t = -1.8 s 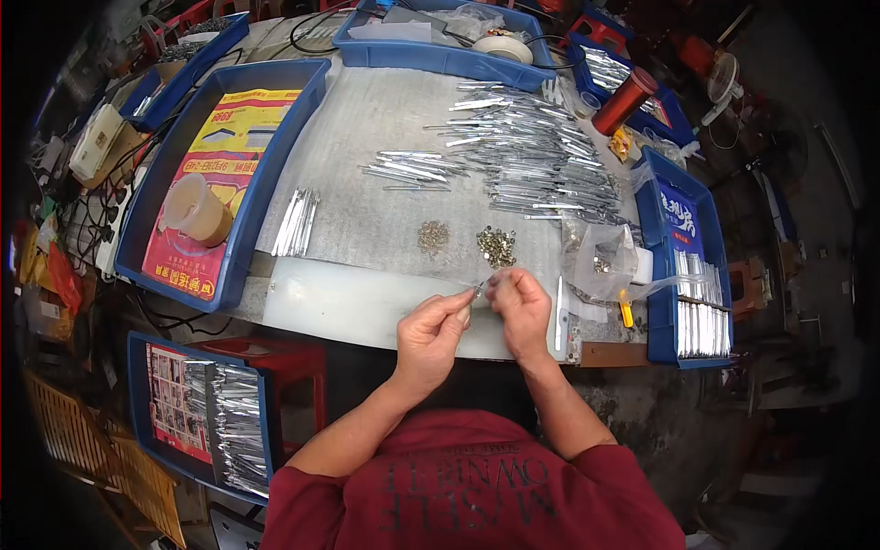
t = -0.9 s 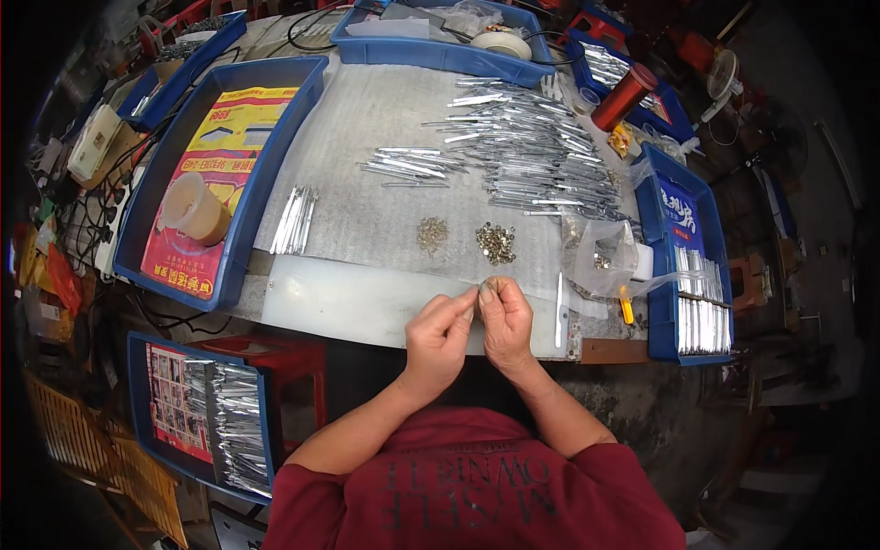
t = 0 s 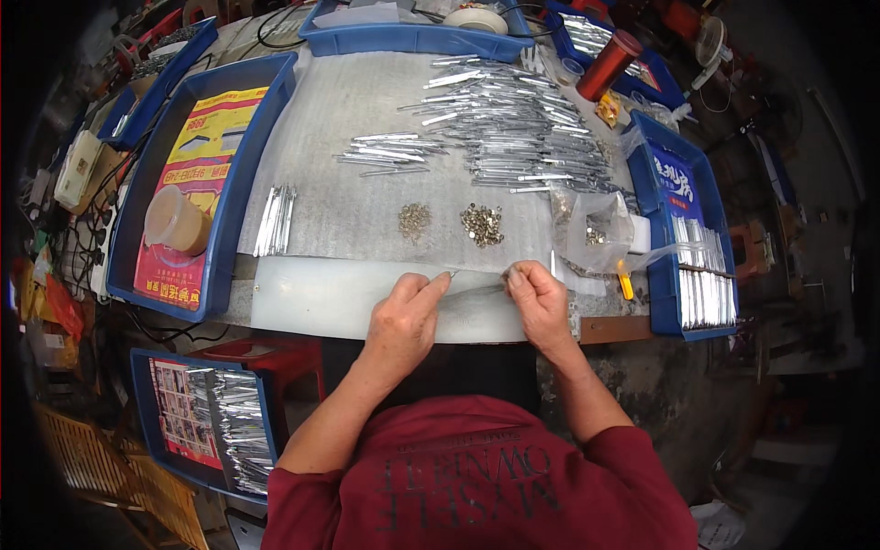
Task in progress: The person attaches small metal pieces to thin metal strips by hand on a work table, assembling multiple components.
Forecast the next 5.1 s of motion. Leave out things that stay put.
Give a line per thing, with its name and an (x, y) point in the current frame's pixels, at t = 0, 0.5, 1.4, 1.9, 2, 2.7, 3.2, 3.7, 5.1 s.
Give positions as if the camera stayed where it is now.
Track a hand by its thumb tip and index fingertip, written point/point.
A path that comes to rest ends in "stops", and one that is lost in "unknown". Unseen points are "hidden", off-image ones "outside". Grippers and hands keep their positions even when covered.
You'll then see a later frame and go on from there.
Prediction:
thin silver metal strip: (448, 276) (466, 293) (510, 286) (277, 206) (277, 204) hidden hidden hidden hidden
thin silver metal strip: hidden hidden hidden hidden hidden hidden (457, 287) (457, 294) (420, 270)
left hand: (431, 298)/(448, 277) (450, 321)/(467, 299) (491, 304)/(504, 289) (268, 203)/(269, 188) (266, 204)/(267, 191) (384, 178)/(384, 170) (436, 293)/(433, 285) (448, 308)/(449, 297) (415, 284)/(423, 276)
right hand: (511, 274)/(507, 278) (528, 288)/(525, 294) (538, 288)/(534, 296) (532, 287)/(531, 296) (531, 288)/(530, 296) (522, 291)/(524, 294) (515, 292)/(514, 284) (475, 284)/(469, 278) (454, 253)/(456, 250)

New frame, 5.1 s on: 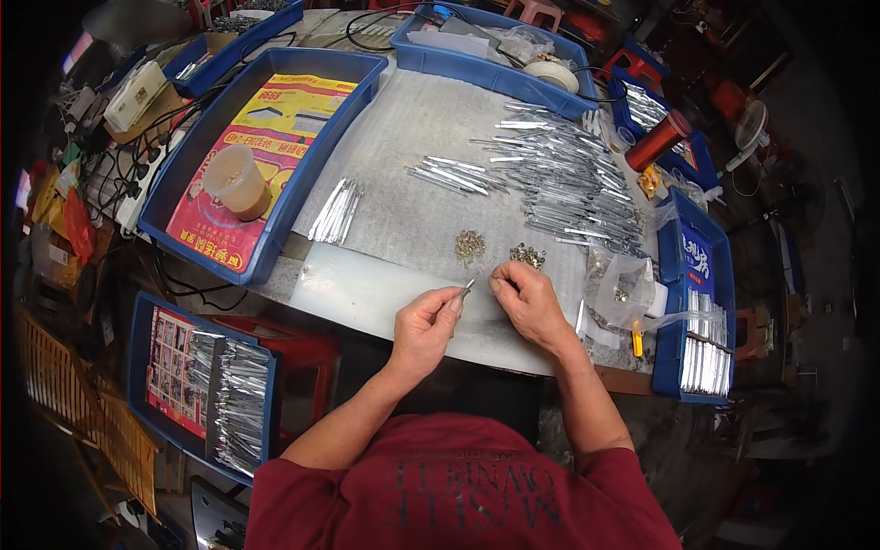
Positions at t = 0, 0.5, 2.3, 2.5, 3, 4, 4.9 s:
thin silver metal strip: (465, 290) (470, 293) (475, 307) (474, 305) (477, 301) (474, 308) (469, 306)
left hand: (459, 301)/(465, 296) (465, 301)/(474, 299) (471, 316)/(478, 314) (470, 313)/(476, 309) (472, 312)/(479, 309) (469, 317)/(476, 314) (461, 315)/(469, 315)
right hand: (498, 282)/(500, 280) (487, 301)/(488, 305) (487, 309)/(481, 313) (483, 301)/(479, 307) (495, 301)/(483, 308) (548, 278)/(549, 279) (556, 278)/(555, 278)

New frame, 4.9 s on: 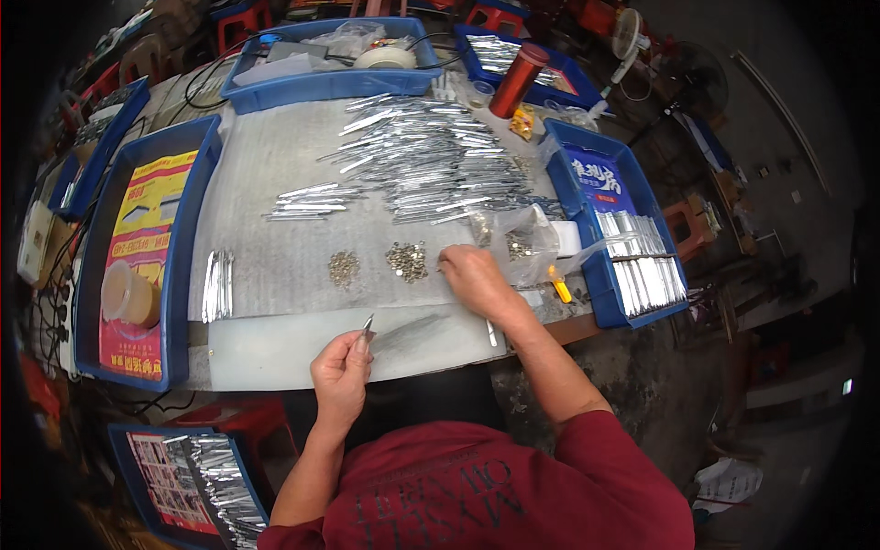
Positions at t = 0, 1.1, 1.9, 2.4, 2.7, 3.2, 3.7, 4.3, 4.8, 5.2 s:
thin silver metal strip: (366, 327) (371, 327) (372, 318) (387, 314) (390, 314) (392, 310) (393, 309) (398, 308) (395, 311) (396, 316)
small brass metal piece: hidden (439, 260) (422, 282) (394, 302) (395, 303) (397, 298) (397, 298) (404, 296) (398, 304) (400, 309)
left hand: (361, 340)/(370, 335) (372, 342)/(377, 332) (372, 332)/(369, 314) (384, 328)/(384, 307) (387, 327)/(389, 305) (388, 323)/(390, 303) (389, 324)/(391, 303) (393, 327)/(393, 308) stops
right hand: (448, 261)/(448, 261) (450, 262)/(449, 261) (424, 289)/(424, 289) (403, 307)/(402, 307) (402, 306)/(399, 306) (405, 302)/(395, 309) (400, 301)/(395, 310) (407, 295)/(403, 306) (404, 295)/(399, 298) (407, 290)/(404, 291)

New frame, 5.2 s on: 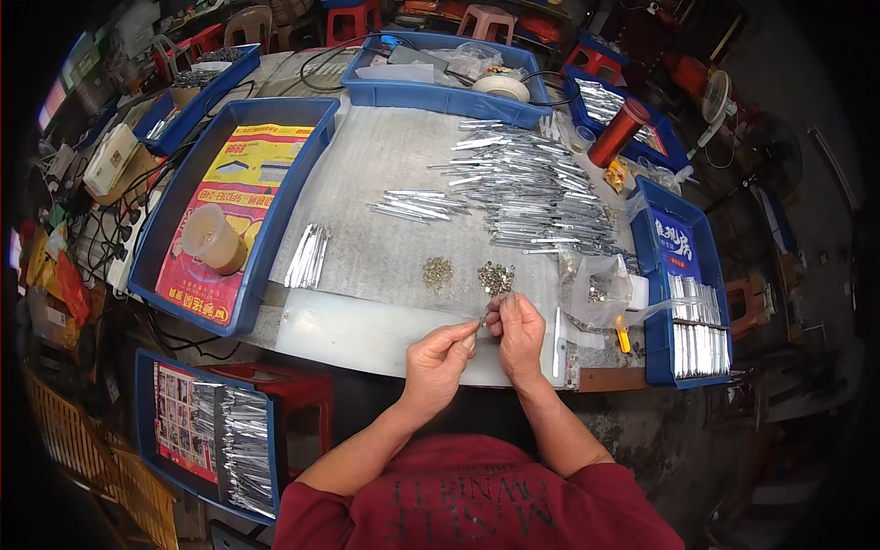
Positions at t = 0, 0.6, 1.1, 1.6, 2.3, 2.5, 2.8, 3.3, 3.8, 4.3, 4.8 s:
thin silver metal strip: (478, 326) (480, 324) (476, 324) (478, 327) (487, 333) (485, 331) (489, 338) (462, 345) (505, 339) (490, 343) (439, 301)
left hand: (473, 339)/(479, 321) (474, 338)/(479, 320) (471, 337)/(476, 318) (474, 340)/(481, 322) (479, 345)/(487, 327) (481, 346)/(487, 328) (479, 349)/(487, 333) (442, 361)/(463, 344) (480, 358)/(500, 340) (471, 368)/(488, 351) (425, 316)/(436, 301)
right hand: (492, 306)/(488, 306) (493, 309)/(489, 307) (483, 321)/(484, 323) (487, 323)/(489, 327) (494, 327)/(494, 330) (494, 327)/(497, 331) (495, 330)/(498, 334) (516, 332)/(513, 334) (530, 332)/(521, 336) stops

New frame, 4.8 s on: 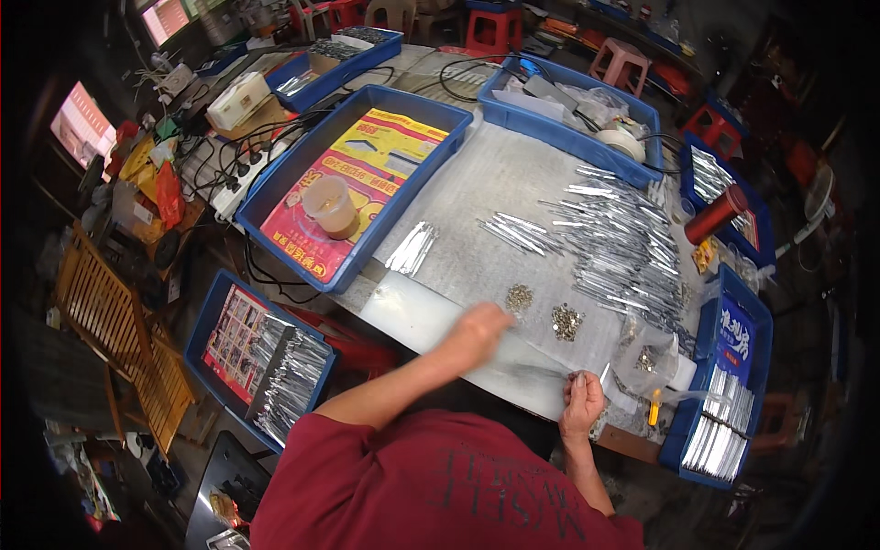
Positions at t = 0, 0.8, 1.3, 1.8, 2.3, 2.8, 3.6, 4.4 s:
thin silver metal strip: hidden hidden hidden hidden (511, 272) (487, 300) (492, 302) (507, 314)
left hand: (495, 330)/(509, 320) (443, 230)/(446, 225) (507, 242)/(511, 239) (508, 244)/(510, 239) (503, 278)/(504, 273) (482, 306)/(482, 299) (485, 307)/(486, 301) (500, 318)/(502, 309)
right hand: (581, 375)/(572, 376) (572, 377)/(565, 380) (566, 377)/(560, 379) (563, 377)/(559, 378) (562, 376)/(559, 377) (556, 341)/(557, 338) (541, 314)/(540, 313) (528, 327)/(529, 330)

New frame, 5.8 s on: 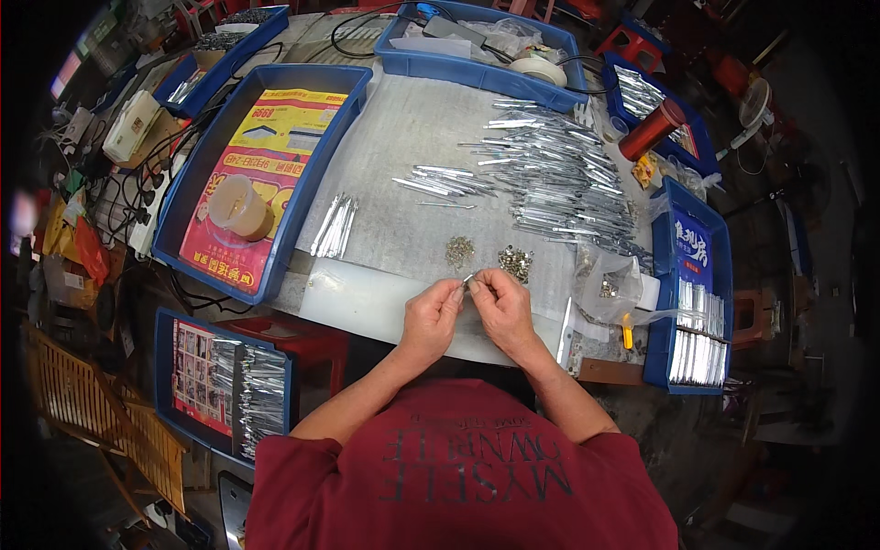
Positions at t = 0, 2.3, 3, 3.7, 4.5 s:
right hand: (476, 284)/(478, 283) (533, 286)/(534, 281) (535, 284)/(536, 285) (536, 281)/(536, 279) (494, 290)/(492, 289)

